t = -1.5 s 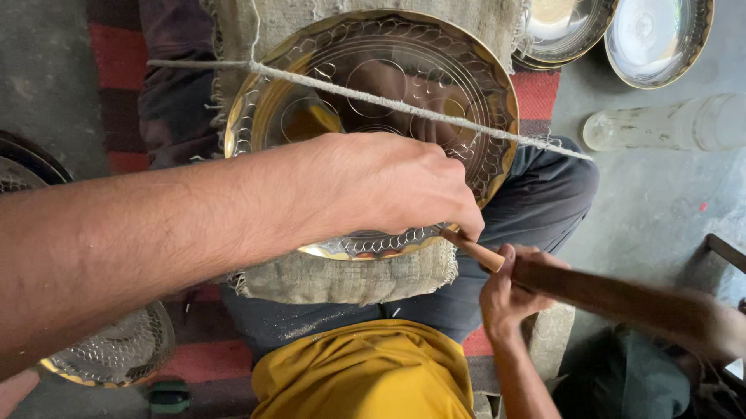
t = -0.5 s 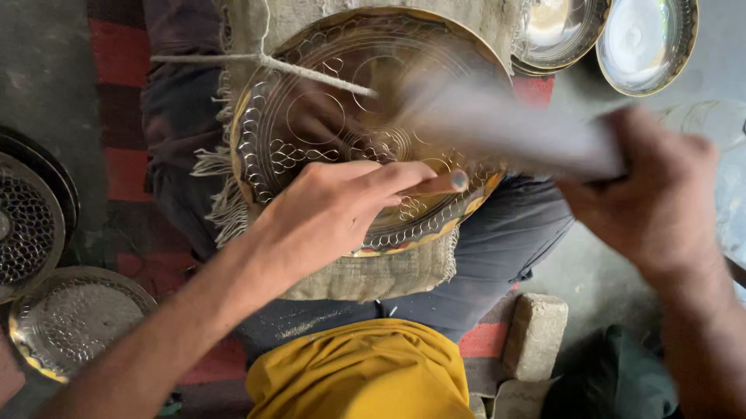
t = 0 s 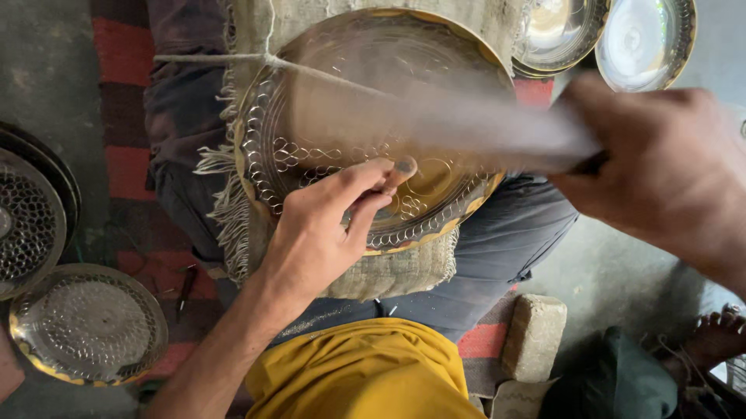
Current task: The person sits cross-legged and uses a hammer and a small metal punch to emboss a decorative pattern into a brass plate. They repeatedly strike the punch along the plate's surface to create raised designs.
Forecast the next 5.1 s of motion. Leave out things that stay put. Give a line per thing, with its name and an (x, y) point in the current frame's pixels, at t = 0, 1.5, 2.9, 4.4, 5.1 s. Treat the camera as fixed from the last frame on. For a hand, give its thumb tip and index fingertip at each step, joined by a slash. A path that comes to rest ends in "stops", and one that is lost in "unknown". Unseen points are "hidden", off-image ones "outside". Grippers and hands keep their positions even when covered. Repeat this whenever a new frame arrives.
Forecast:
dark wooden mallet stick: (449, 120) (520, 209) (610, 282) (343, 87) (635, 59)
small copper-colored punch: (394, 178) (457, 210) (458, 245) (349, 188) (384, 182)
left hand: (386, 197)/(386, 167) (400, 192)/(469, 186) (404, 218)/(449, 232) (366, 202)/(348, 177) (382, 202)/(382, 166)
right hand: (534, 155)/(581, 123) (538, 218)/(551, 229) (500, 256)/(502, 264) (519, 135)/(546, 109) (542, 136)/(562, 102)

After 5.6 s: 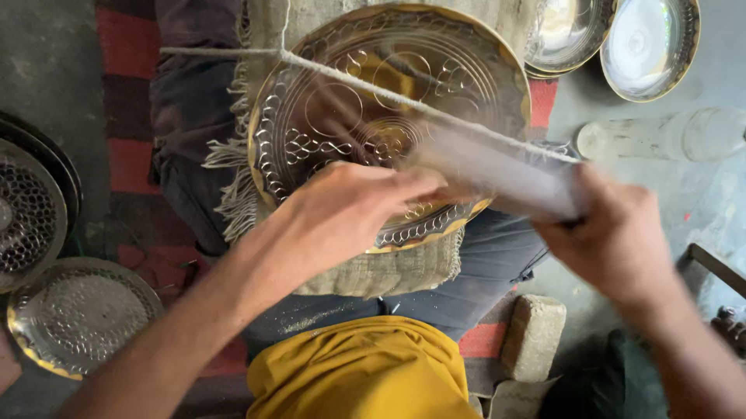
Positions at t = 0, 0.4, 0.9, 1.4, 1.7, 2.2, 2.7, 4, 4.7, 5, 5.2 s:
dark wooden mallet stick: (495, 172) (569, 269) (516, 277) (663, 137) (632, 55) (433, 144) (381, 131) (525, 258) (606, 280) (571, 264) (631, 301)
small copper-colored punch: (437, 192) (462, 243) (454, 256) (380, 182) (385, 179) (361, 195) (351, 196) (467, 242) (484, 212) (483, 233) (480, 239)
left hand: (393, 196)/(437, 183) (412, 213)/(448, 226) (414, 231)/(431, 242) (380, 199)/(379, 167) (378, 201)/(380, 167) (374, 203)/(362, 191) (379, 202)/(357, 191) (423, 227)/(447, 227) (411, 195)/(476, 190) (432, 199)/(471, 215) (431, 203)/(463, 220)
right hand: (546, 202)/(568, 185) (493, 259)/(506, 257) (474, 266)/(480, 279) (560, 207)/(564, 195) (562, 148)/(592, 117) (540, 127)/(560, 109) (533, 129)/(523, 92) (507, 250)/(524, 262) (516, 249)/(529, 254) (495, 254)/(504, 250) (506, 258)/(523, 263)

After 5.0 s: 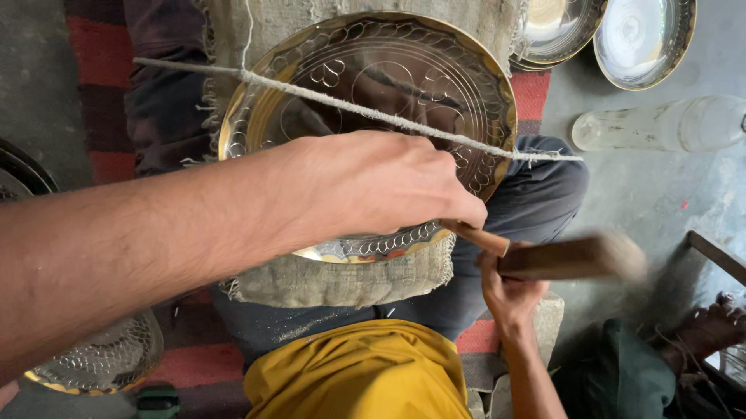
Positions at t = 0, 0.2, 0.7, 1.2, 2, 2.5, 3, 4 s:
dark wooden mallet stick: (568, 258) (627, 295) (601, 233) (501, 153) (421, 141) (619, 75) (651, 59) (629, 182)
small copper-colored punch: (474, 235) (473, 241) (470, 220) (444, 188) (380, 183) (418, 164) (401, 160) (457, 204)
left hand: (422, 202)/(462, 217) (421, 205)/(455, 221) (408, 188)/(458, 195) (378, 188)/(443, 168) (374, 197)/(374, 162) (390, 186)/(414, 145) (386, 184)/(394, 137) (379, 182)/(448, 182)
right hand: (491, 250)/(500, 246) (502, 254)/(519, 259) (511, 234)/(526, 243) (548, 190)/(571, 174) (528, 147)/(556, 105) (553, 188)/(571, 171) (547, 144)/(591, 116) (527, 215)/(548, 218)

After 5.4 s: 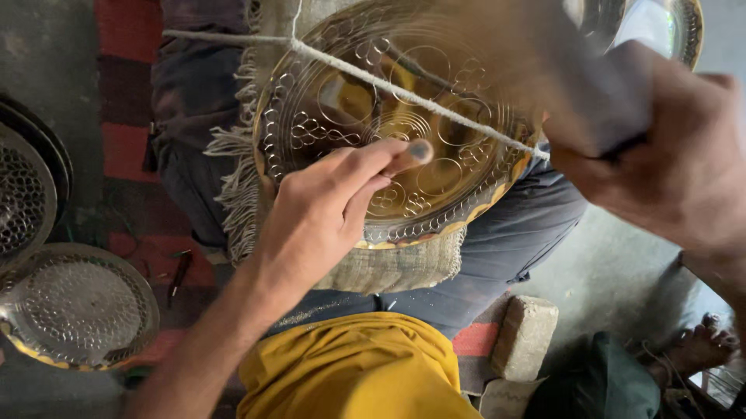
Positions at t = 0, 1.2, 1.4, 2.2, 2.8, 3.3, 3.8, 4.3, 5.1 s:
dark wooden mallet stick: (554, 64) (653, 179) (592, 249) (612, 191) (659, 94) (405, 137) (286, 69) (453, 136) (497, 282)
small copper-colored punch: (407, 159) (461, 201) (458, 223) (429, 163) (441, 168) (349, 185) (341, 165) (409, 174) (444, 248)
left hand: (381, 183)/(393, 142) (392, 189)/(451, 180) (401, 188)/(451, 194) (394, 178)/(421, 149) (375, 177)/(427, 146) (366, 184)/(353, 165) (367, 186)/(339, 156) (394, 190)/(414, 143) (406, 211)/(424, 224)
right hand: (547, 133)/(578, 87) (524, 210)/(540, 219) (495, 238)/(507, 242) (509, 234)/(520, 234) (551, 171)/(568, 168) (525, 116)/(547, 92) (488, 115)/(502, 65) (565, 165)/(583, 150) (458, 299)/(456, 298)

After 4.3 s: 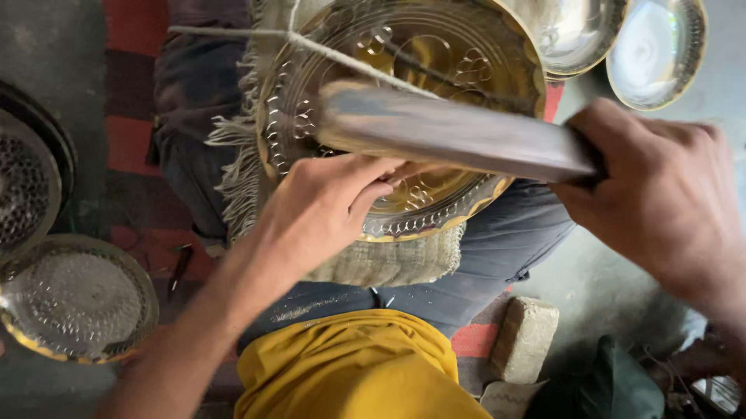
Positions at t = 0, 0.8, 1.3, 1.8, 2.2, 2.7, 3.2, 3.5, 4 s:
dark wooden mallet stick: (455, 134) (498, 283) (599, 206) (575, 73) (424, 98) (377, 45) (416, 136) (466, 110) (509, 228)
small copper-colored punch: (410, 170) (444, 245) (422, 156) (388, 168) (344, 173) (333, 182) (364, 179) (408, 170) (451, 222)
left hand: (395, 185)/(415, 138) (407, 207)/(424, 221) (399, 168)/(441, 134) (370, 191)/(381, 150) (365, 190)/(349, 165) (366, 190)/(344, 179) (379, 189)/(371, 171) (387, 195)/(397, 158) (381, 202)/(442, 210)
right hand: (565, 164)/(584, 148) (458, 299)/(456, 298) (494, 246)/(506, 245) (547, 163)/(584, 127) (536, 156)/(552, 109) (520, 137)/(522, 85) (535, 136)/(552, 100) (543, 173)/(574, 143) (499, 252)/(504, 267)

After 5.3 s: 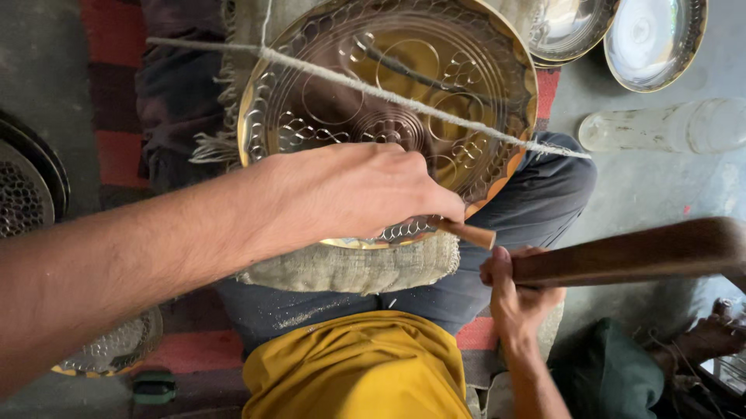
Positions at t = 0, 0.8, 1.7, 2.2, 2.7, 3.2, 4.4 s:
dark wooden mallet stick: (624, 256) (605, 215) (664, 77) (365, 69) (465, 154) (600, 266) (662, 202)
small copper-colored punch: (462, 230) (453, 222) (352, 183) (359, 176) (425, 188) (453, 236) (450, 205)
left hand: (394, 209)/(445, 215) (375, 207)/(449, 206) (368, 200)/(348, 173) (372, 197)/(356, 164) (399, 204)/(435, 161) (388, 224)/(458, 225) (384, 200)/(452, 189)
right hand: (496, 249)/(507, 259) (509, 237)/(523, 239) (552, 180)/(559, 172) (514, 120)/(533, 79) (553, 185)/(572, 165) (494, 251)/(497, 262) (553, 214)/(572, 216)

